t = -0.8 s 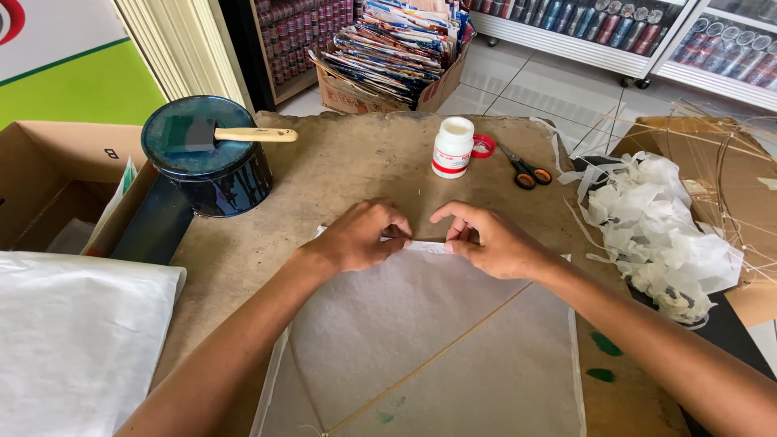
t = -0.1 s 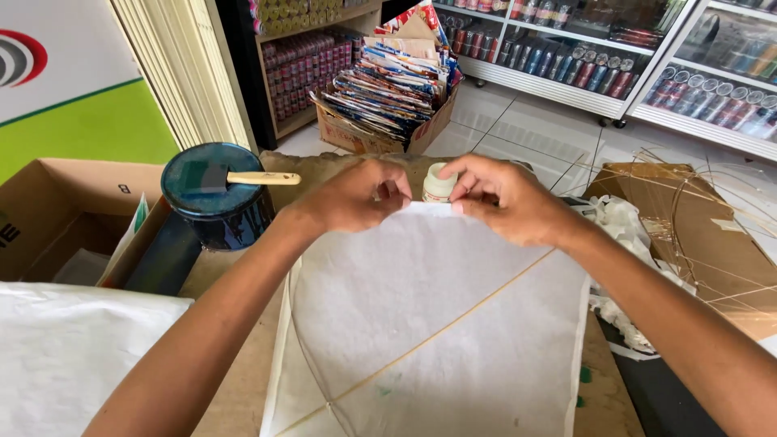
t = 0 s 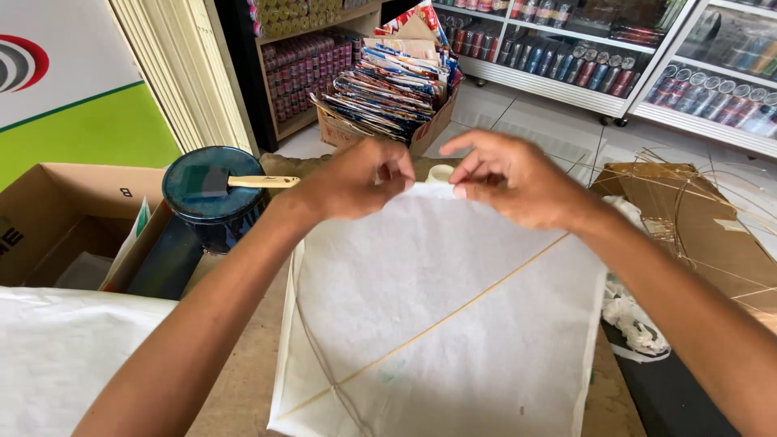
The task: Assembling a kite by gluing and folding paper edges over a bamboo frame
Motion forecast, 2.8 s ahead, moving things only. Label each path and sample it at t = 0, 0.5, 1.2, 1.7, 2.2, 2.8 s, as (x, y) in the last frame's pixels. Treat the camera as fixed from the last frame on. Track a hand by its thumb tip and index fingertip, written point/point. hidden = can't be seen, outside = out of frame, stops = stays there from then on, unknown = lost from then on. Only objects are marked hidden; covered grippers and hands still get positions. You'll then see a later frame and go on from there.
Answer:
white paper kite with bamboo frame: (437, 310) (466, 200) (417, 282) (426, 318) (415, 345) (414, 344)
left hand: (406, 183)/(421, 177) (407, 67)/(410, 78) (378, 262)/(375, 272) (396, 301)/(396, 299) (359, 260)/(374, 237) (366, 263)/(367, 230)
right hand: (462, 194)/(442, 152) (475, 88)/(473, 1) (468, 321)/(459, 320) (461, 372)/(432, 332) (413, 310)/(402, 265) (422, 336)/(413, 281)

